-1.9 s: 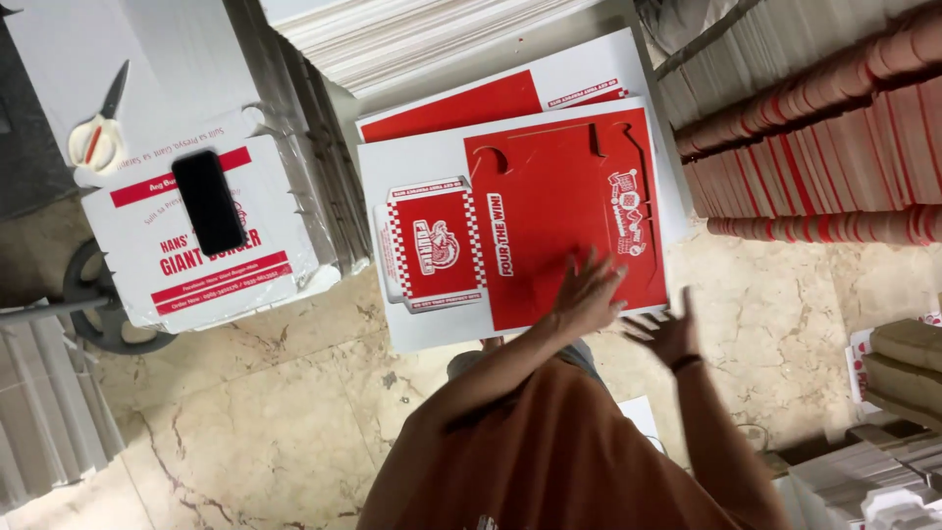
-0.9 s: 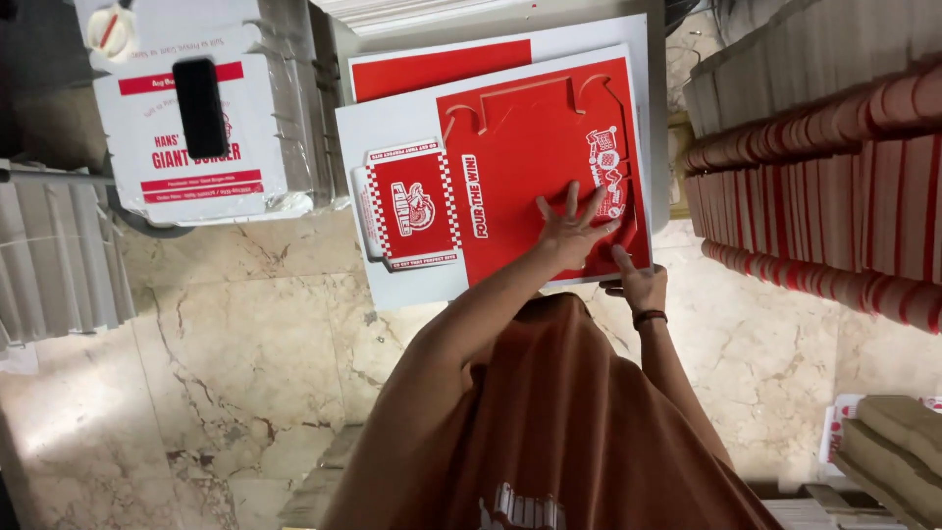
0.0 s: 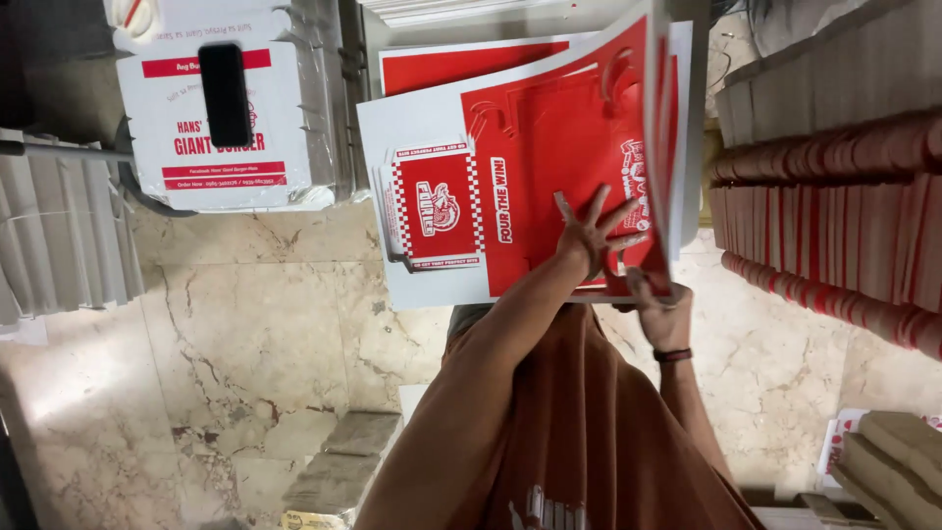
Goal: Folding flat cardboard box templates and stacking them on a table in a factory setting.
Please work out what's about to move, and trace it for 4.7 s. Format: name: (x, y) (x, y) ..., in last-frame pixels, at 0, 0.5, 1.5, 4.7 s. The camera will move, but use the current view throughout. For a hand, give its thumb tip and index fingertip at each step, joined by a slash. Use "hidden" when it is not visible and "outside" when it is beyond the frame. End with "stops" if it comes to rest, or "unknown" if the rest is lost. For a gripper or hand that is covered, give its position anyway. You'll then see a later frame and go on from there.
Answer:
left hand: (613, 269)/(637, 233) (505, 270)/(519, 209) (501, 307)/(509, 234) (275, 159)/(298, 112)
right hand: (624, 270)/(624, 290) (548, 278)/(545, 269) (517, 264)/(512, 277) unknown

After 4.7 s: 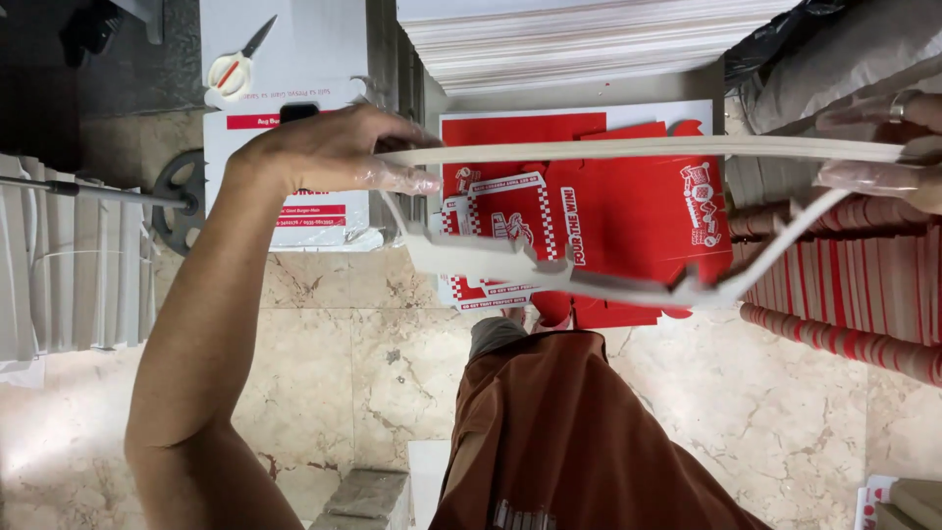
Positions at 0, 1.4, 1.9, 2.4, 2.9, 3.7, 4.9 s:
red and white cardboard offcut frames: (633, 150) (562, 230) (565, 225) (569, 231) (581, 245) (587, 251) outside
left hand: (436, 188)/(435, 156) (430, 251)/(434, 252) (432, 247)/(426, 246) (434, 244)/(429, 249) (422, 246)/(402, 230) (368, 238)/(350, 226) outside

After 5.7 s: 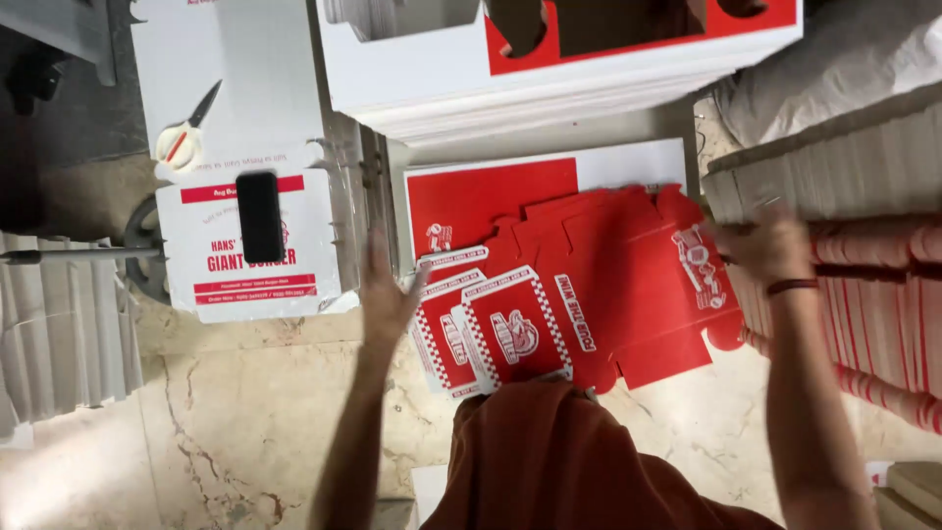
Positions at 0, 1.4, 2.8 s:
red and white cardboard box blanks: (581, 294) (543, 301) (586, 276)
left hand: (427, 260)/(372, 220) (434, 314)/(399, 290) (394, 271)/(388, 247)
right hand: (709, 225)/(756, 189) (641, 268)/(661, 257) (702, 328)/(717, 304)

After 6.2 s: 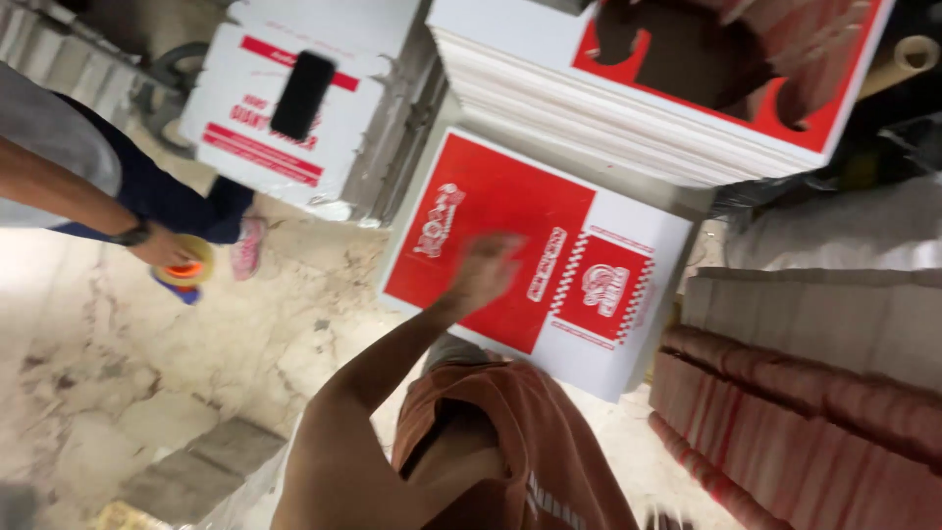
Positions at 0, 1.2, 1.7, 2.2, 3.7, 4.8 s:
red and white printed cardboard sheets: (537, 262) (537, 264) (533, 268) (536, 266) (542, 272) (566, 308)
left hand: (518, 267)/(523, 240) (422, 292)/(414, 266) (421, 295)/(414, 268) (422, 297)/(414, 270) (393, 263)/(396, 251) (298, 190)/(334, 182)
right hand: (640, 480)/(645, 473) (624, 353)/(653, 368) (625, 353)/(658, 369) (624, 354)/(660, 372) (611, 386)/(606, 366) (831, 368)/(779, 364)

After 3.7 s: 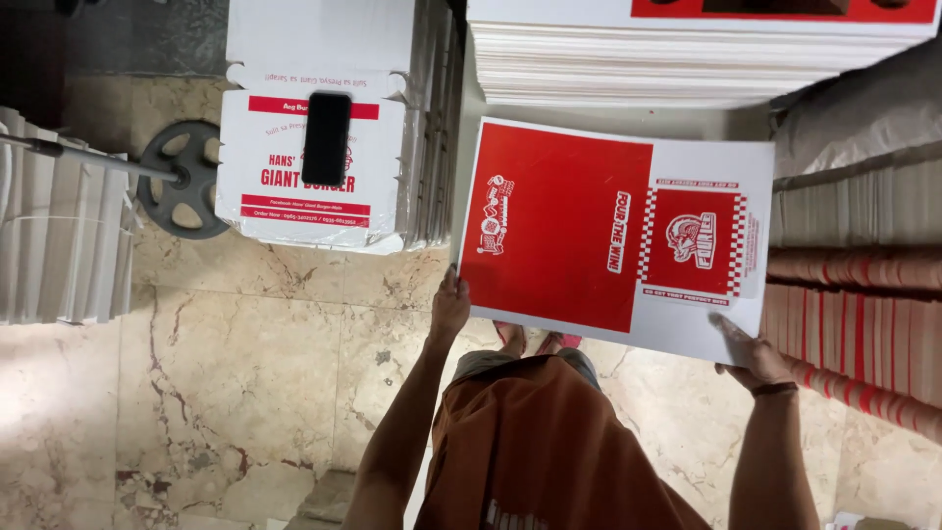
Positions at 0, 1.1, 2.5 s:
red and white printed cardboard sheets: (615, 238) (713, 274) (601, 286)
left hand: (463, 278)/(458, 265) (415, 235)/(423, 215) (664, 346)/(675, 286)
right hand: (720, 329)/(704, 311) outside (695, 362)/(681, 353)

